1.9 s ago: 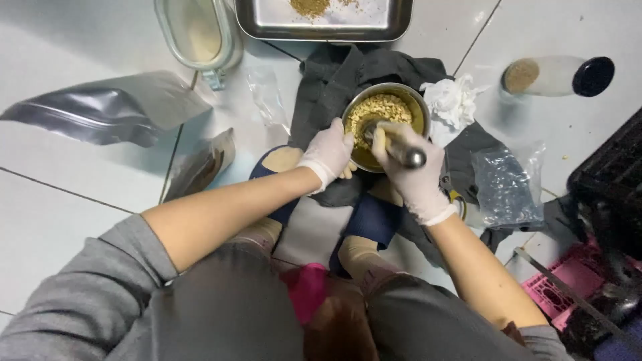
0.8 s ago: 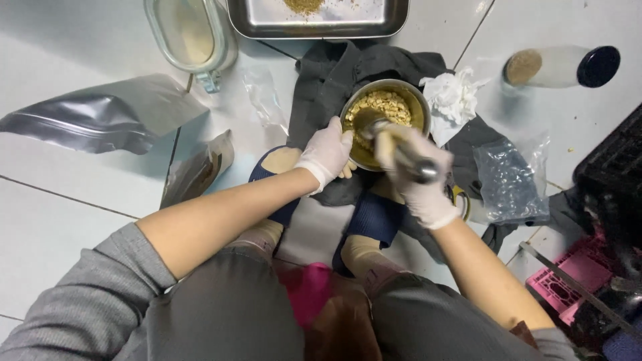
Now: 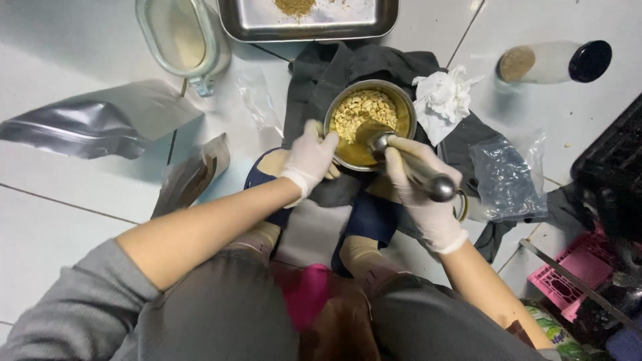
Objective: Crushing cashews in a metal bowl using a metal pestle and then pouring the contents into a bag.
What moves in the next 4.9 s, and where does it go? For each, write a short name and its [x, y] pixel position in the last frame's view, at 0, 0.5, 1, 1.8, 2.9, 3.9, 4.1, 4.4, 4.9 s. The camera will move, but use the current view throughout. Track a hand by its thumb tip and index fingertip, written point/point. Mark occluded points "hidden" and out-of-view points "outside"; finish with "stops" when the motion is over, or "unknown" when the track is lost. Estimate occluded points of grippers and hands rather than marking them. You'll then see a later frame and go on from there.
metal pestle: [405, 160] [386, 147] [389, 147] [392, 143] [391, 136] [399, 137] [390, 140] [385, 146] [398, 144]
left hand: [339, 136]/[330, 139] [335, 139]/[331, 126] [339, 139]/[333, 123] [338, 136]/[337, 129] [343, 138]/[340, 122] [344, 135]/[341, 124] [340, 135]/[338, 121] [337, 138]/[339, 129] [345, 140]/[344, 127]
right hand: [383, 151]/[386, 139] [370, 140]/[372, 128] [373, 136]/[372, 124] [376, 133]/[377, 122] [371, 124]/[372, 118] [378, 125]/[379, 120] [372, 129]/[373, 122] [369, 138]/[369, 125] [376, 126]/[375, 120]

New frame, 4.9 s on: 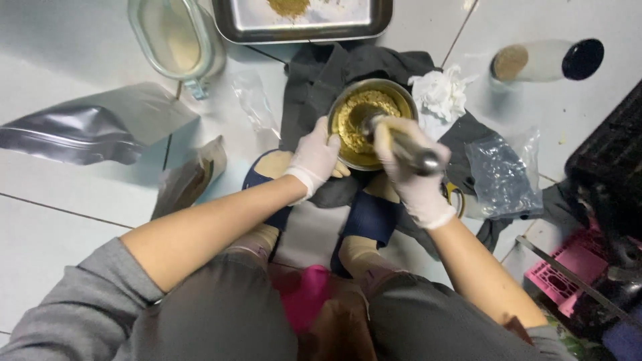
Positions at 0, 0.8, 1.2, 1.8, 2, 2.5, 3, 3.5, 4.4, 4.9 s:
metal pestle: [396, 141] [397, 135] [405, 143] [405, 148] [399, 140] [382, 140] [391, 143] [384, 134] [393, 117] [388, 129]
left hand: [343, 139]/[342, 126] [337, 133]/[333, 119] [338, 132]/[338, 119] [340, 143]/[338, 133] [341, 143]/[337, 131] [337, 140]/[334, 129] [336, 138]/[333, 127] [334, 145]/[322, 113] [414, 122]/[398, 129] [406, 130]/[391, 139]
right hand: [374, 124]/[372, 118] [377, 123]/[377, 116] [383, 126]/[381, 123] [385, 133]/[385, 124] [381, 129]/[382, 122] [365, 131]/[366, 123] [374, 130]/[374, 121] [361, 133]/[371, 118] [393, 146]/[385, 169] [386, 147]/[375, 163]

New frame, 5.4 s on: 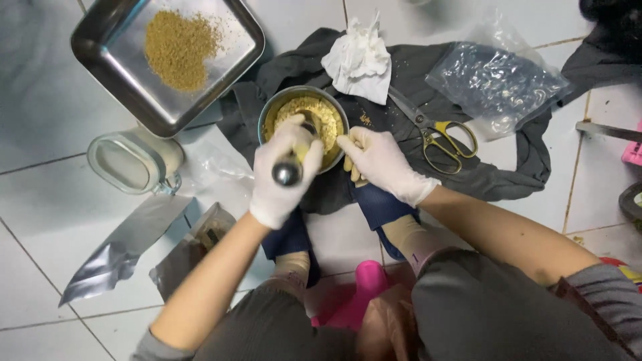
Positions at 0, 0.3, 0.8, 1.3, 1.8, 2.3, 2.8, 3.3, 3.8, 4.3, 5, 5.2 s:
metal pestle: [295, 150] [290, 152] [297, 149] [291, 144] [282, 145] [287, 147] [292, 154] [287, 151] [288, 146] [286, 154] [288, 149] [287, 155]
left hand: [319, 139]/[306, 162] [316, 140]/[302, 160] [322, 140]/[308, 156] [307, 133]/[300, 146] [307, 128]/[296, 150] [305, 134]/[295, 151] [318, 139]/[305, 159] [311, 136]/[300, 157] [309, 134]/[302, 149] [308, 139]/[296, 163] [310, 138]/[297, 156] [310, 143]/[298, 166]

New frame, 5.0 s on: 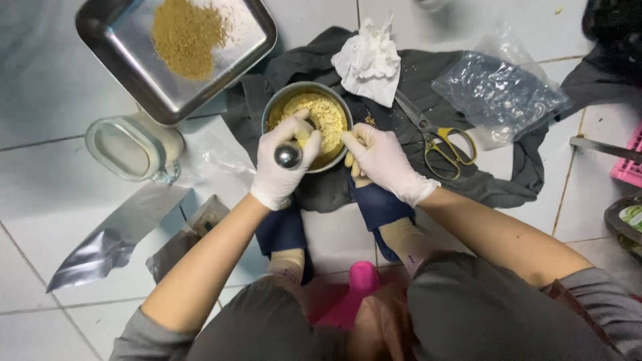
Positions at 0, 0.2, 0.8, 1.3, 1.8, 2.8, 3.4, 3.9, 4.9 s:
metal pestle: [296, 139] [295, 145] [293, 142] [291, 142] [301, 140] [300, 139] [302, 135] [302, 151] [303, 145]
left hand: [319, 130]/[305, 147] [320, 135]/[306, 157] [318, 130]/[304, 149] [315, 126]/[304, 146] [324, 129]/[312, 146] [323, 126]/[312, 143] [324, 124]/[318, 137] [325, 139]/[315, 157] [324, 134]/[311, 153]

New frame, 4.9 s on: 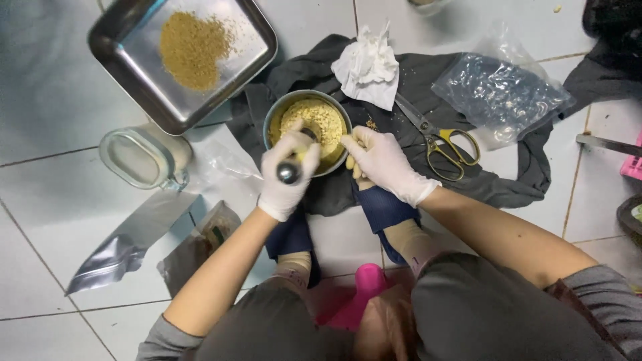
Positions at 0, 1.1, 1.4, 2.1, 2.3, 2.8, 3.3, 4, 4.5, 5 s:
left hand: [318, 142]/[307, 161] [310, 135]/[297, 160] [312, 135]/[301, 158] [316, 135]/[302, 162] [317, 134]/[310, 150] [319, 129]/[314, 144] [309, 127]/[303, 148] [314, 132]/[304, 158] [319, 141]/[308, 161] [321, 137]/[312, 157]

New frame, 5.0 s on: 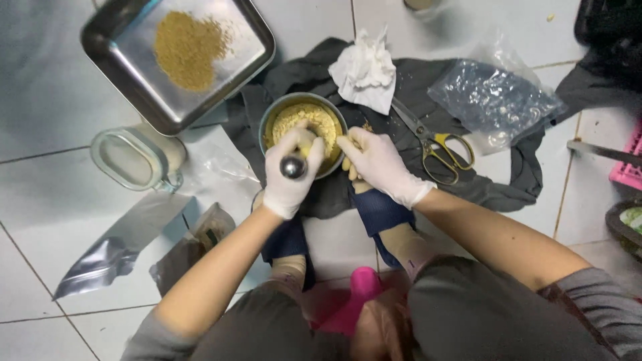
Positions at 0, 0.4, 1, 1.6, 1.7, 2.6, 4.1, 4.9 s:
metal pestle: [301, 150] [297, 141] [308, 151] [332, 130] [339, 134] [315, 136] [311, 147] [315, 146]
left hand: [320, 136]/[310, 155] [321, 126]/[313, 141] [325, 141]/[319, 151] [305, 154]/[276, 133] [306, 159]/[288, 126] [304, 172]/[286, 138] [302, 169]/[285, 135] [307, 171]/[290, 137]
right hand: [342, 142]/[345, 160] [345, 140]/[350, 159] [346, 145]/[354, 158] [321, 120]/[321, 120] [318, 119]/[338, 140] [295, 118]/[313, 139] [293, 130]/[304, 153] [303, 134]/[311, 146]

